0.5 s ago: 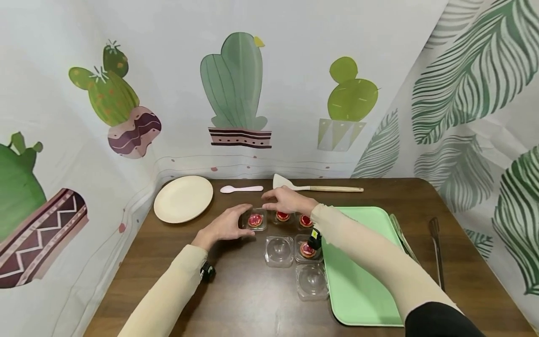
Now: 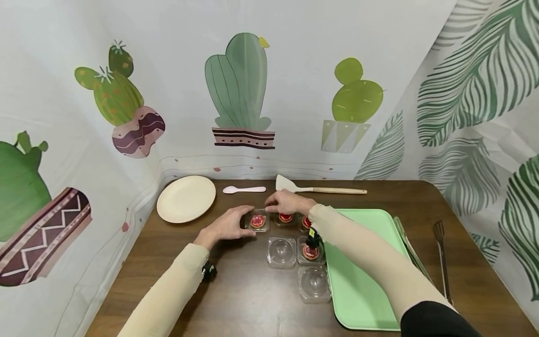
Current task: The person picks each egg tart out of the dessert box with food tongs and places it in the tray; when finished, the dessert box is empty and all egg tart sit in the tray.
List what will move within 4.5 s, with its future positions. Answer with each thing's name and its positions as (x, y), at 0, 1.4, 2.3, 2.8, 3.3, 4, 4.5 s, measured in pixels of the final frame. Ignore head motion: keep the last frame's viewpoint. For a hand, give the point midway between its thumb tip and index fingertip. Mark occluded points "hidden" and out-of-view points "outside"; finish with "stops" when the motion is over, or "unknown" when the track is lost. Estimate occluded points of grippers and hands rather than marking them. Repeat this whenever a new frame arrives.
clear plastic dessert box lid: (258, 220) (258, 219) (256, 218) (254, 217) (255, 218) (254, 215) (253, 209)

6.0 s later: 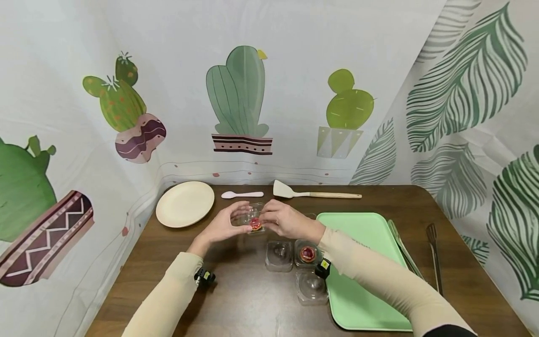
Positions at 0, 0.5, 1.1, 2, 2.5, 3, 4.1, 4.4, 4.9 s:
clear plastic dessert box lid: (247, 215) (250, 215) (251, 217) (252, 242) (251, 248) stops
left hand: (251, 215) (252, 215) (251, 217) (248, 243) (248, 249) (247, 251) (248, 251) (243, 248) (250, 241)
right hand: (261, 224) (265, 208) (260, 215) (259, 244) (257, 253) (261, 256) (263, 256) (261, 244) (268, 232)

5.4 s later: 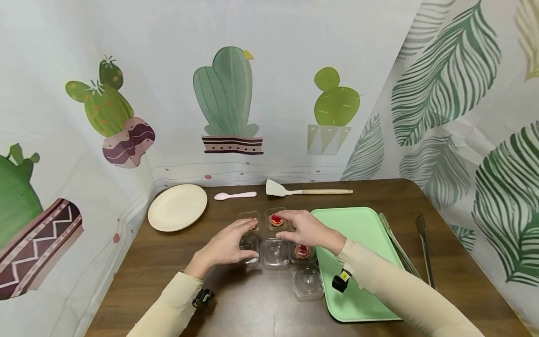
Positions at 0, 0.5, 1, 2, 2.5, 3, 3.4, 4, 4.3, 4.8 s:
left hand: (259, 239) (276, 240) (293, 247) (298, 249) (297, 250) (298, 250) (298, 250) (298, 248) stops
right hand: (276, 225) (295, 228) (308, 234) (311, 238) (312, 239) (312, 238) (312, 239) (311, 235) stops

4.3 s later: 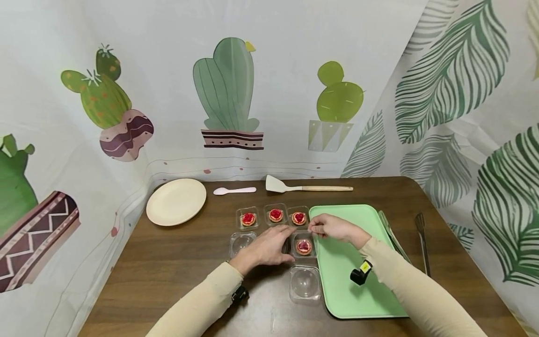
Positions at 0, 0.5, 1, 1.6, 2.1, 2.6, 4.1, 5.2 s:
clear plastic dessert box lid: (303, 244) (303, 242) (302, 238) (304, 226) (303, 224) (300, 224) (302, 228) (290, 239)
left hand: (297, 244) (296, 242) (295, 242) (294, 236) (294, 228) (298, 224) (301, 229) (284, 239)
right hand: (312, 232) (312, 231) (315, 225) (320, 221) (321, 229) (318, 234) (315, 226) (298, 239)

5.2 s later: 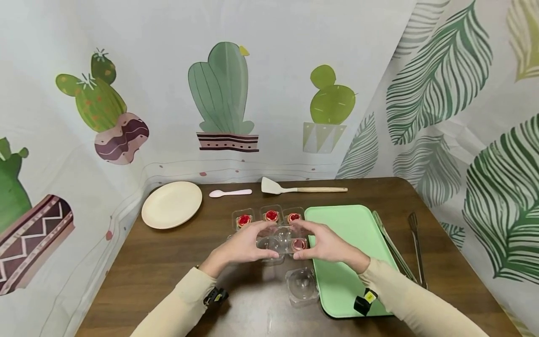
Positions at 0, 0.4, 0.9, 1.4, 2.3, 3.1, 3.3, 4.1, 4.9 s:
clear plastic dessert box lid: (286, 240) (277, 250) (273, 264) (272, 277) (272, 280) stops
left hand: (280, 240) (272, 251) (266, 267) (265, 277) (266, 282) (265, 283) (265, 284) (276, 261) (293, 243)
right hand: (293, 239) (286, 249) (281, 264) (279, 276) (280, 281) (283, 281) (284, 279) (305, 242) (370, 223)

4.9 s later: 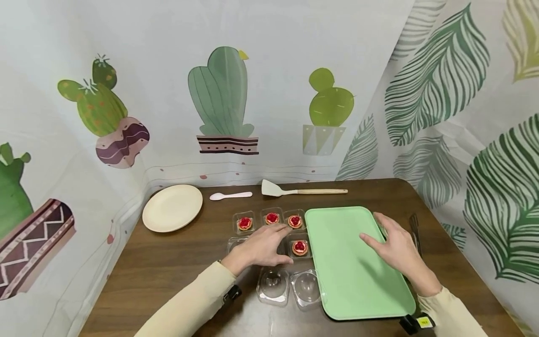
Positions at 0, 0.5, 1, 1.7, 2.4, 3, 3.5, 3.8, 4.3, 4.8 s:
metal food tongs: (414, 245) (414, 245) (414, 245) (407, 251) (415, 248) (384, 224) (345, 234) (338, 239) (333, 240) (325, 239)
right hand: (371, 224) (399, 236) (412, 247) (415, 249) (424, 250) (392, 229) (352, 239) (344, 243) (340, 244) (336, 244)

